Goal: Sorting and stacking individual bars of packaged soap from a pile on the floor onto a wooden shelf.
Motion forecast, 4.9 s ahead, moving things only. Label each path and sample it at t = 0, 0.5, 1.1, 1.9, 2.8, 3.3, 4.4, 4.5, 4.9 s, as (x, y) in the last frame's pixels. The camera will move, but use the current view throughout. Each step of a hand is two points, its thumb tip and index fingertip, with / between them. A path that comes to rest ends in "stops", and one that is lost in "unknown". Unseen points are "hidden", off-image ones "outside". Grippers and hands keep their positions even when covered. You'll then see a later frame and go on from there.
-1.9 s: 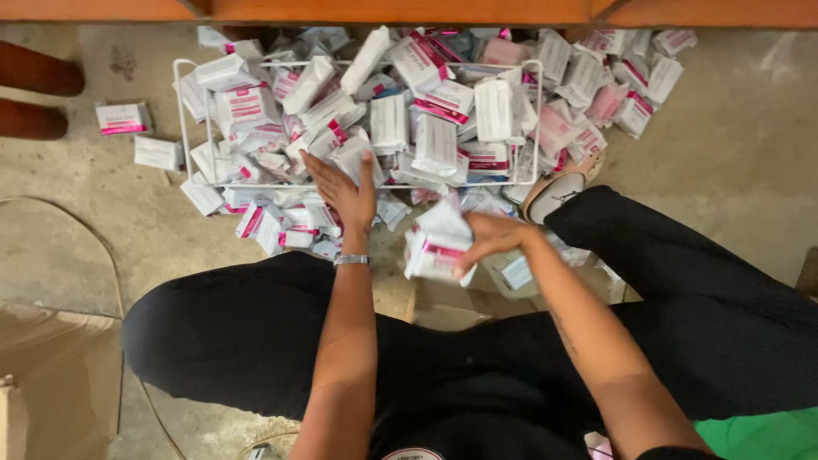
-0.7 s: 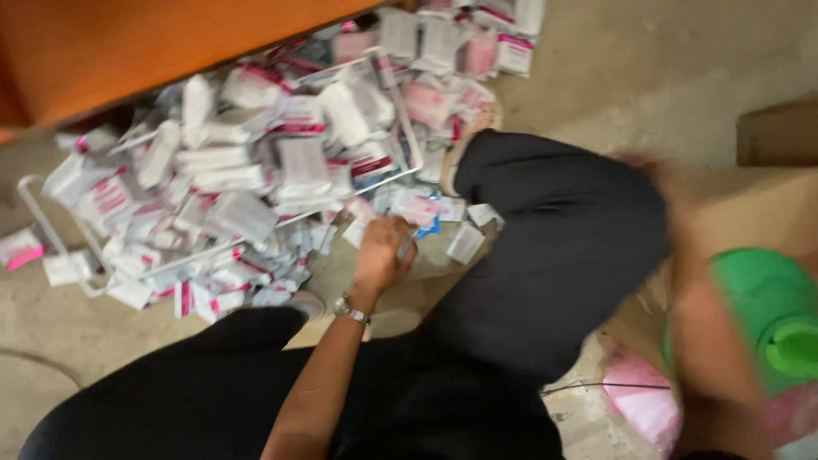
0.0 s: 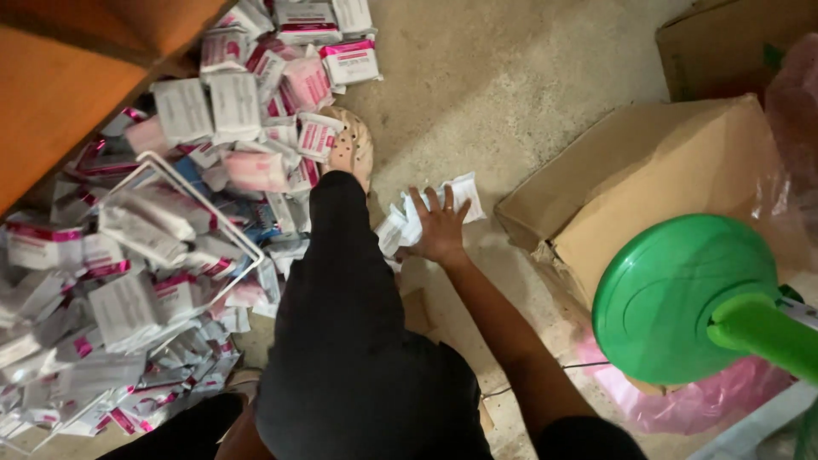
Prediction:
handful of white soap packets: (395, 230) (386, 235) (410, 241) (116, 413) outside outside hidden hidden hidden
white and pink soap packet: (460, 197) (460, 197) (454, 227) (473, 222) (142, 242) (125, 207) outside outside outside
left hand: (390, 288)/(387, 270) (347, 332)/(343, 307) (367, 308)/(357, 282) (198, 408)/(118, 394) outside outside outside outside outside
right hand: (399, 257)/(411, 188) (408, 243)/(427, 217) (436, 244)/(459, 213) (457, 218)/(468, 211) (166, 277)/(139, 214) (137, 239)/(127, 172) outside outside outside

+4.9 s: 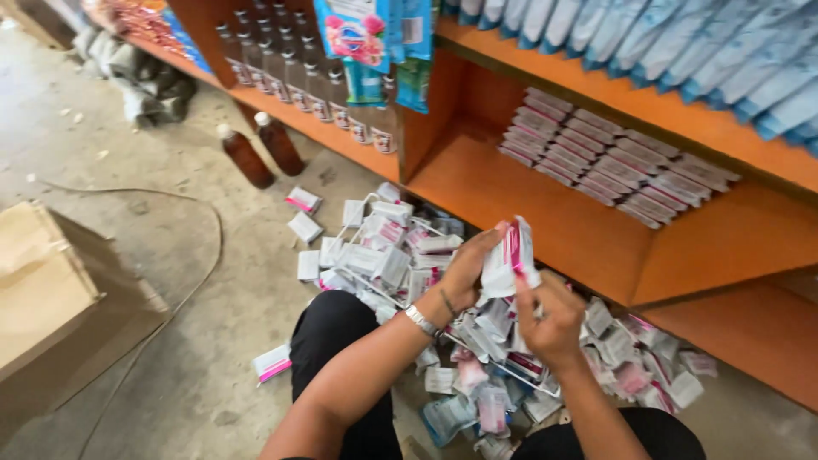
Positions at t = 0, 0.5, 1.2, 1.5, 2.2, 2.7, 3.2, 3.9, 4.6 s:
white and pink soap packet: (509, 259) (480, 244) (507, 263) (478, 252) (500, 261) (509, 258) (507, 236) (521, 260) (520, 269)
left hand: (500, 227)/(514, 230) (480, 219)/(462, 217) (515, 241)/(515, 227) (466, 223)/(469, 224) (507, 231)/(513, 243) (491, 231)/(501, 234) (503, 237)/(473, 202) (519, 280)/(521, 227) (517, 243)/(514, 244)
right hand: (522, 278)/(524, 289) (479, 284)/(495, 287) (478, 304)/(487, 303) (493, 286)/(496, 279) (493, 306)/(503, 307) (495, 289)/(506, 261) (514, 286)/(514, 258) (527, 264)/(530, 264) (547, 253)/(525, 259)

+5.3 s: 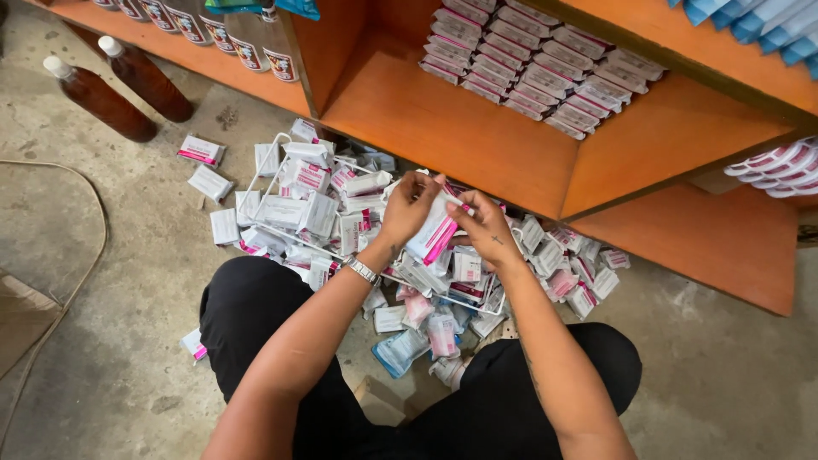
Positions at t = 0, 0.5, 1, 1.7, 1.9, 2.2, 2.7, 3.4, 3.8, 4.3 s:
white and pink soap packet: (435, 227) (465, 187) (464, 177) (463, 165) stops
white and pink soap packet: hidden hidden hidden hidden (398, 222) (397, 216) (424, 212) (425, 216) (455, 210) (437, 217)
left hand: (440, 185)/(435, 190) (439, 184)/(444, 184) (451, 179)/(454, 183) (415, 196)/(409, 180) (384, 223)/(393, 211) (371, 217)/(387, 205) (407, 195)/(407, 194) (406, 197)/(417, 209) (413, 203)/(434, 242) (420, 190)/(406, 201)
right hand: (451, 206)/(452, 206) (482, 192)/(484, 190) (473, 188)/(479, 182) (435, 195)/(432, 189) (419, 219)/(417, 207) (431, 234)/(428, 219) (449, 222)/(446, 237) (457, 221)/(458, 192) (489, 195)/(480, 199) (470, 210)/(463, 212)

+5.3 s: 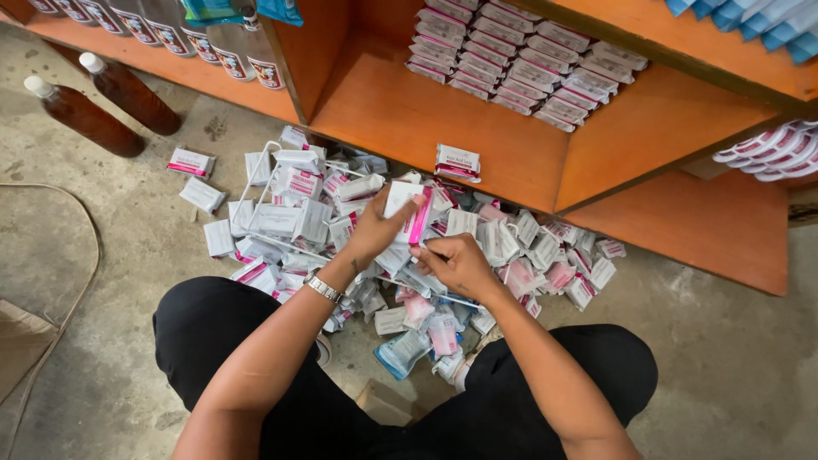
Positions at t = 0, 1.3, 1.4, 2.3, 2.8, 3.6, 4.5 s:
white and pink soap packet: (408, 212) (447, 203) (449, 202) (457, 185) (453, 179) (456, 153) (456, 143)
left hand: (413, 197)/(411, 189) (428, 201)/(418, 186) (434, 200)/(435, 198) (442, 193)/(424, 168) (440, 184)/(432, 176) (438, 151)/(437, 154) (427, 145)/(429, 149)
right hand: (414, 251)/(422, 265) (474, 197)/(472, 195) (478, 194)/(476, 196) (474, 192)/(477, 188) (469, 188)/(474, 186) (473, 172)/(474, 167) (473, 163)/(477, 157)

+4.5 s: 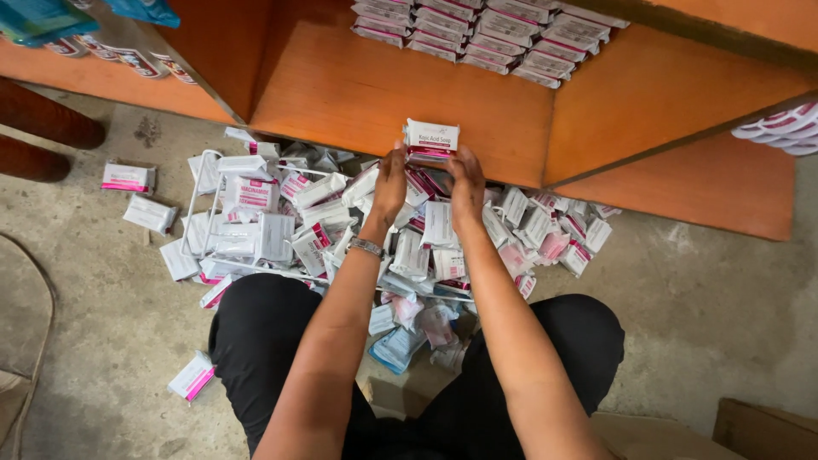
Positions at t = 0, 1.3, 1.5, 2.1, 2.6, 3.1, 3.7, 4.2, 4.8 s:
white and pink soap packet: (432, 138) (442, 161) stops
white and pink soap packet: hidden (422, 259) (417, 263) (423, 243) (443, 292) (433, 307) (417, 318) (402, 302) (393, 307)
left hand: (397, 146)/(402, 143) (337, 225)/(336, 214) (336, 232)/(334, 220) (384, 249)/(376, 228) (437, 323)/(430, 305) (456, 315)/(435, 287) (422, 292)/(426, 289) (394, 262)/(395, 279) (384, 261)/(384, 271)
right hand: (455, 158)/(459, 146) (426, 252)/(433, 230) (406, 285)/(418, 238) (441, 239)/(438, 218) (473, 258)/(464, 256) (445, 284)/(456, 289) (439, 287)/(440, 302) (433, 288)/(435, 293) (430, 315)/(419, 290)

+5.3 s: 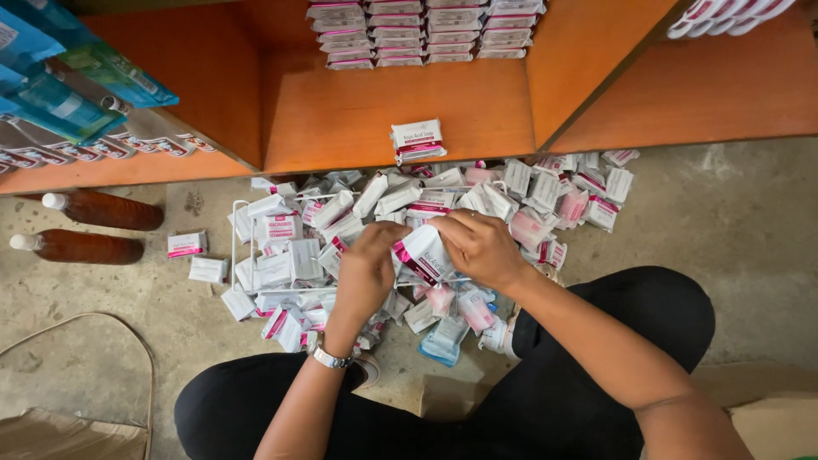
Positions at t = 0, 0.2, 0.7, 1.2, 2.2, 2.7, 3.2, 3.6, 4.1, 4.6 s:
white and pink soap packet: (423, 253) (422, 252) (416, 258) (427, 258) (409, 227) (400, 228) (398, 229) (404, 256) (397, 274) (407, 278)
left hand: (381, 246)/(401, 226) (389, 256)/(401, 219) (386, 253)/(384, 250) (401, 261)/(407, 223) (395, 243)/(399, 231) (395, 243)/(396, 224) (395, 240)/(386, 218) (414, 257)/(413, 249) (394, 241)/(396, 246) (399, 234)/(397, 248)
right hand: (441, 234)/(432, 220) (437, 234)/(431, 223) (432, 241)/(442, 240) (440, 227)/(445, 236) (441, 212)/(445, 232) (432, 229)/(439, 241) (427, 238)/(439, 250) (419, 267)/(428, 269) (413, 277)/(440, 269) (430, 250)/(447, 262)

